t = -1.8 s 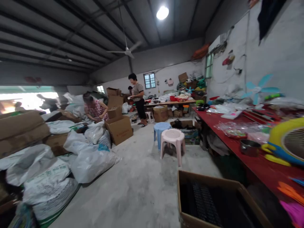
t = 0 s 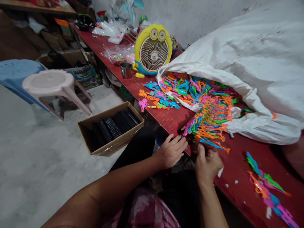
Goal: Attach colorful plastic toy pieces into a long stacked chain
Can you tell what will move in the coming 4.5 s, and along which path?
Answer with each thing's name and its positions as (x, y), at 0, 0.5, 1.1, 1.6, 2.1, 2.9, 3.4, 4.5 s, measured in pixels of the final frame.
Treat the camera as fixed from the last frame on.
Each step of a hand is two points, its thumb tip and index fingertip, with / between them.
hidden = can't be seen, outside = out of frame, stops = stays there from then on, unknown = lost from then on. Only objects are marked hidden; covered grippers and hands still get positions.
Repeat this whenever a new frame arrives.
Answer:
black rack stacked with colorful toy pieces: (208, 120) (208, 120) (208, 120) (211, 117) (205, 117) (193, 119) stops
blue and orange toy piece bundle: (212, 144) (210, 146) (200, 140) hidden hidden hidden hidden hidden
left hand: (184, 155)/(189, 144) (183, 154)/(188, 144) (183, 154)/(189, 145) (210, 145)/(208, 140) (211, 141)/(206, 140) (181, 136)/(183, 129) (194, 153)/(196, 141) (249, 215)/(261, 219)
right hand: (201, 145)/(198, 148) (199, 146)/(196, 150) (196, 142)/(195, 146) (199, 144)/(197, 145) (198, 142)/(196, 144) (217, 167)/(213, 160) outside/(300, 200) outside

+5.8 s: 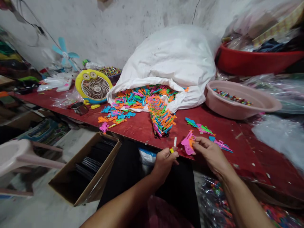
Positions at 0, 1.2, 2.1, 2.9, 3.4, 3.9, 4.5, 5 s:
small yellow clip: (172, 151) (173, 154) (174, 160) (172, 160) (175, 163) (170, 164) (167, 165) (176, 160)
pink and orange toy piece bundle: (189, 144) (187, 154) (183, 157) (172, 149) (179, 148) (164, 154) (163, 152) (184, 148)
left hand: (179, 152)/(179, 155) (177, 157)/(172, 164) (176, 161)/(176, 167) (174, 162)/(175, 173) (172, 157)/(172, 164) (169, 152)/(168, 155) (167, 153)/(165, 155) (148, 133)/(149, 131)
right hand: (192, 142)/(191, 140) (182, 156)/(181, 153) (180, 160)/(179, 161) (186, 158)/(183, 153) (177, 158)/(173, 156) (167, 167)/(167, 173) (166, 165)/(165, 173) (175, 160)/(175, 156)

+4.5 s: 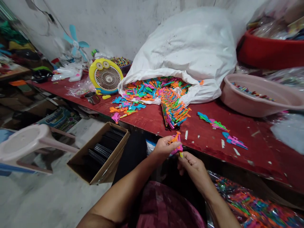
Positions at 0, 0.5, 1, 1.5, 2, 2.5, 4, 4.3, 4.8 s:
black rack stacked with colorful toy pieces: (173, 109) (173, 109) (173, 109) (173, 108) (176, 109) (197, 113) (191, 118) (192, 117) (187, 117)
small yellow clip: (181, 155) (189, 151) (186, 129) (180, 128) (192, 128) (218, 140) hidden hidden hidden
pink and orange toy piece bundle: (176, 143) (198, 141) (195, 123) (190, 117) (204, 122) (238, 136) (217, 137) hidden hidden
left hand: (183, 143)/(179, 146) (162, 124)/(163, 123) (160, 115)/(159, 105) (161, 118)/(163, 112) (168, 127)/(168, 122) (194, 133)/(197, 126) (199, 125)/(189, 121) (214, 132)/(208, 119) (219, 130)/(212, 125)
right hand: (181, 155)/(178, 162) (189, 151)/(187, 148) (185, 128)/(186, 129) (182, 122)/(183, 124) (192, 127)/(193, 128) (219, 138)/(218, 141) (208, 139)/(207, 139) (204, 137)/(205, 138) (203, 135)/(201, 134)

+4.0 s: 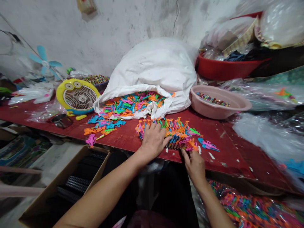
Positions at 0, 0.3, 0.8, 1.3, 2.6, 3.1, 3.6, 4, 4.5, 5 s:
black rack stacked with colorful toy pieces: (164, 132) (163, 131) (161, 131) (159, 131) (139, 129) (139, 129) (139, 129) (139, 129) (139, 129) (137, 127)
orange and green toy piece bundle: (106, 132) (106, 132) (106, 132) (106, 132) (106, 132) (104, 132) (105, 139) (143, 153) (173, 139) (164, 138)
left hand: (171, 138)/(163, 135) (183, 143)/(178, 131) (189, 140)/(184, 136) (186, 138)/(181, 136) (127, 150)/(128, 144) (101, 137)/(101, 138) (100, 147)/(105, 148) (138, 167)/(139, 164) (149, 149)/(137, 141) (144, 144)/(133, 135)
right hand: (183, 150)/(183, 149) (181, 147)/(182, 148) (179, 146)/(179, 144) (179, 146)/(177, 148) (180, 132)/(179, 131) (181, 134)/(181, 131) (180, 134)/(181, 129) (146, 167)/(146, 164) (171, 147)/(170, 147) (166, 145)/(166, 143)

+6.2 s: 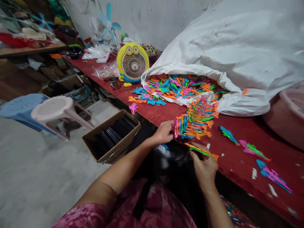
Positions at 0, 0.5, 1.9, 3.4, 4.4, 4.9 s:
black rack stacked with colorful toy pieces: (196, 119) (195, 119) (196, 117) (209, 114) (212, 114) (214, 117)
orange and green toy piece bundle: (203, 151) (196, 145) hidden hidden hidden hidden
left hand: (174, 135)/(178, 131) (173, 134)/(178, 128) (193, 144)/(191, 138) (200, 134)/(202, 128) (206, 126)/(196, 129) (204, 125)/(194, 130)
right hand: (191, 150)/(192, 144) (186, 147)/(186, 151) (184, 143)/(184, 145) (202, 134)/(198, 130) (199, 137)/(196, 133) (197, 136)/(194, 133)

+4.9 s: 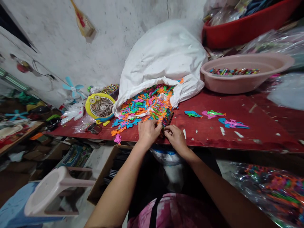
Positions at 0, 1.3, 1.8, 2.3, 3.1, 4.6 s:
left hand: (160, 122)/(158, 130) (158, 123)/(155, 128) (157, 125)/(156, 129) (156, 124)/(155, 122) (148, 128)/(144, 121) (149, 124)/(152, 120)
right hand: (166, 131)/(164, 131) (162, 130)/(162, 130) (161, 130)/(161, 131) (162, 130)/(162, 131) (170, 129)/(166, 126) (172, 114)/(171, 104)

